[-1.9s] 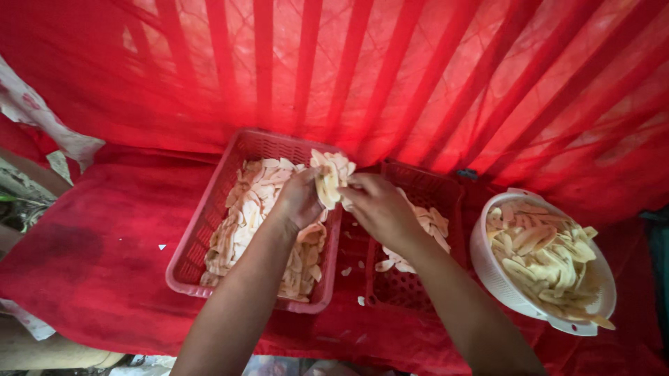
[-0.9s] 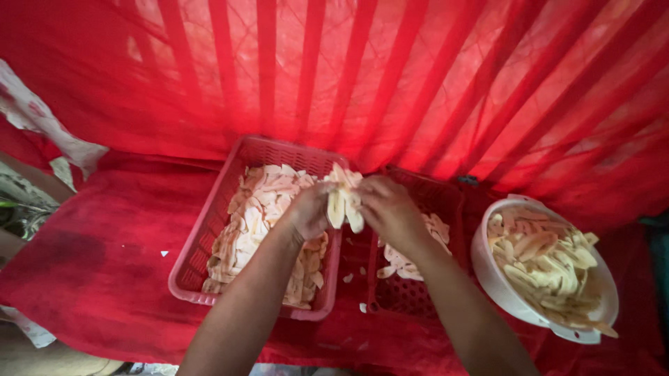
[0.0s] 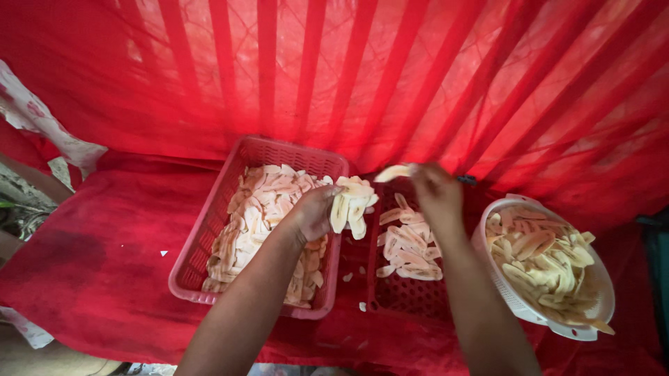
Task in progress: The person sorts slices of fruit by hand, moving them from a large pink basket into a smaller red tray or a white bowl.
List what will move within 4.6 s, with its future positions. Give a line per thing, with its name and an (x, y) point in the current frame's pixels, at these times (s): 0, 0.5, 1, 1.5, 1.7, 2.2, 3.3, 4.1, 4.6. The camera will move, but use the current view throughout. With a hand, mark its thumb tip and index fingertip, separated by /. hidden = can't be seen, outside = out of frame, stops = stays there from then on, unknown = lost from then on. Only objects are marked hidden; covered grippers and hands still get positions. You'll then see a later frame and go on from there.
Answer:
bunch of pale banana slices: (352, 205) (352, 213) (356, 206) (350, 194) (351, 189) (352, 189) (346, 182) (357, 193) (359, 199)
left hand: (340, 184)/(364, 186) (349, 198)/(364, 197) (352, 194)/(367, 191) (330, 173)/(357, 177) (329, 171)/(359, 177) (339, 178)/(358, 183) (344, 189)/(347, 162) (352, 190)/(362, 176) (352, 187)/(366, 180)
right hand: (411, 170)/(410, 171) (361, 203)/(358, 188) (423, 173)/(421, 168) (355, 231)/(352, 207) (347, 225)/(342, 206) (365, 205)/(358, 198) (367, 191)/(365, 179) (371, 202)/(363, 188) (429, 169)/(425, 157)

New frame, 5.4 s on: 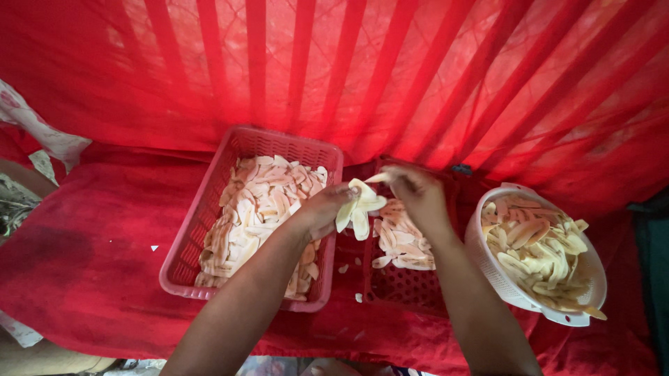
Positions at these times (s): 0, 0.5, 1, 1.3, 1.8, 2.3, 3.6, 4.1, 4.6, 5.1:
bunch of pale banana slices: (359, 208) (358, 219) (357, 212) (357, 212) (355, 215) (359, 210) (358, 202) (356, 200) (359, 209) (353, 191)
left hand: (355, 190)/(369, 191) (362, 203)/(373, 200) (361, 217)/(370, 187) (361, 215)/(370, 189) (362, 208)/(372, 187) (357, 210)/(358, 175) (352, 201)/(348, 168) (352, 200)/(346, 166) (355, 197)/(356, 173) (350, 178)/(356, 157)
right hand: (392, 178)/(388, 169) (363, 195)/(359, 184) (383, 203)/(380, 190) (405, 182)/(401, 177) (364, 202)/(363, 192) (413, 181)/(411, 170) (365, 220)/(361, 204) (421, 182)/(424, 170) (362, 212)/(365, 193) (418, 183)/(417, 170)

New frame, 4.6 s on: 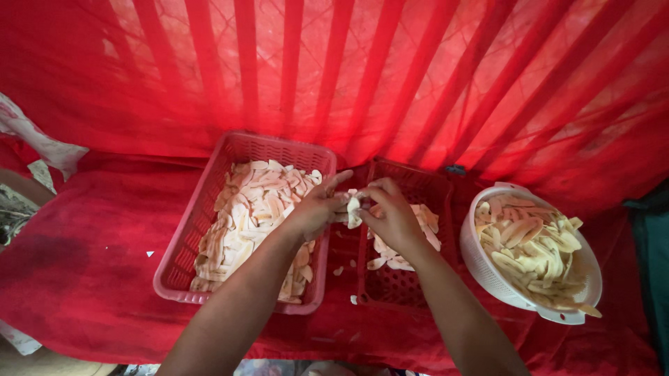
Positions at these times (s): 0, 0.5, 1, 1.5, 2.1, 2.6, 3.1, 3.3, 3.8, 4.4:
bunch of pale banana slices: (353, 210) (346, 192) hidden hidden hidden hidden hidden hidden hidden hidden
banana slice: hidden hidden hidden hidden (356, 202) (424, 217) hidden hidden hidden hidden
banana slice: hidden hidden hidden hidden hidden hidden hidden (320, 216) (411, 219) hidden
left hand: (349, 198)/(350, 175) (343, 179)/(349, 159) (339, 171)/(335, 140) (284, 219)/(308, 204) (356, 209)/(355, 201) (298, 223)/(285, 203) (317, 207)/(310, 201) (333, 201)/(330, 196) (297, 239)/(291, 223) (284, 260)/(286, 237)
right hand: (356, 213)/(358, 193) (411, 183)/(410, 170) (406, 203)/(409, 187) (411, 220)/(410, 211) (368, 208)/(370, 189) (434, 201)/(435, 193) (334, 218)/(336, 192) (335, 208)/(334, 189) (419, 215)/(417, 210) (409, 229)/(406, 224)

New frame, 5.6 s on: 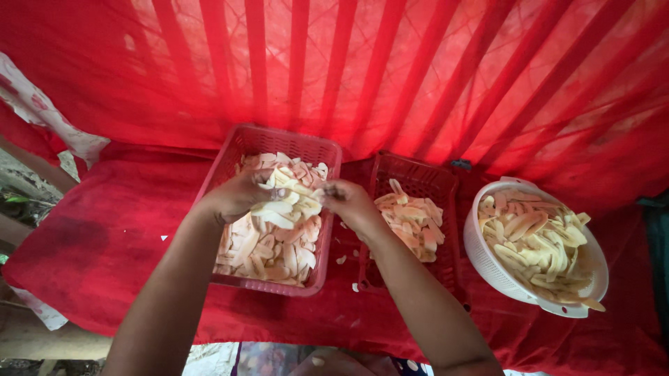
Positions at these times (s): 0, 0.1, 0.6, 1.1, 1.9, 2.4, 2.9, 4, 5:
large clump of banana slices: (287, 198) (290, 191) (297, 189) (305, 201) (303, 199) (306, 199) (311, 204) (306, 208) (311, 216)
left hand: (282, 194)/(288, 177) (283, 187)/(291, 172) (292, 182)/(301, 167) (305, 203)/(313, 187) (304, 192)/(313, 181) (303, 196)/(310, 180) (309, 205)/(316, 184) (312, 211)/(318, 186) (310, 219)/(315, 191)
right hand: (320, 199)/(315, 185) (333, 192)/(327, 184) (413, 184)/(413, 175) (327, 200)/(326, 186) (336, 205)/(337, 195) (352, 186)/(348, 181) (326, 191)/(321, 187) (393, 169)/(396, 164) (313, 177)/(313, 167)

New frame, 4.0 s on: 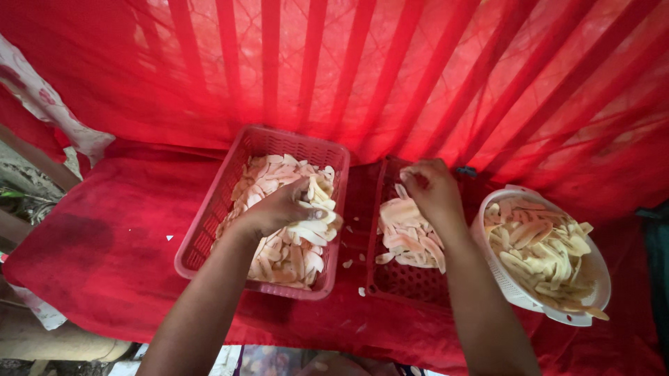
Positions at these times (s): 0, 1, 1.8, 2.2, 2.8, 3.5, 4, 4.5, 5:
large clump of banana slices: (317, 212) (321, 220) (321, 222) (317, 229) (320, 222) (322, 215) (307, 195) (299, 180) (285, 167)
left hand: (323, 215)/(329, 191) (320, 223)/(325, 196) (326, 226)/(331, 193) (320, 224)/(327, 190) (325, 224)/(332, 204) (325, 220)/(328, 199) (300, 179)/(308, 174) (289, 175)/(292, 157) (286, 165)/(283, 150)
right hand: (403, 175)/(406, 170) (324, 182)/(323, 172) (410, 180)/(411, 170) (326, 207)/(314, 189) (395, 142)/(392, 139) (328, 178)/(327, 174) (413, 193)/(419, 182) (313, 209)/(311, 191) (344, 205)/(335, 200)

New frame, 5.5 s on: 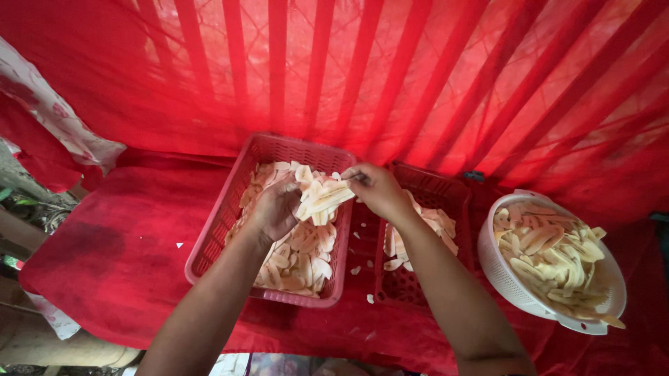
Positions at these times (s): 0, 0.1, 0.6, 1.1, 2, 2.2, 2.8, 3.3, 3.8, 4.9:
large clump of banana slices: (320, 194) (321, 191) (319, 184) (326, 191) (364, 190) (361, 189) (358, 190) (363, 193) stops
banana slice: hidden hidden hidden hidden (407, 171) (438, 173) hidden hidden hidden hidden
left hand: (300, 185)/(308, 167) (304, 194)/(305, 166) (312, 208)/(300, 167) (319, 209)/(310, 165) (353, 207)/(340, 163) (352, 206)/(346, 161) (354, 204)/(348, 164) (357, 207)/(350, 162) (362, 213)/(362, 169) (358, 206)/(357, 168)
right hand: (348, 182)/(342, 176) (347, 180)/(347, 172) (334, 216)/(323, 201) (342, 201)/(337, 183) (424, 160)/(422, 148) (443, 160)/(443, 152) (372, 214)/(366, 196) (434, 177)/(429, 163) (371, 202)/(377, 184) (461, 179)/(459, 176)

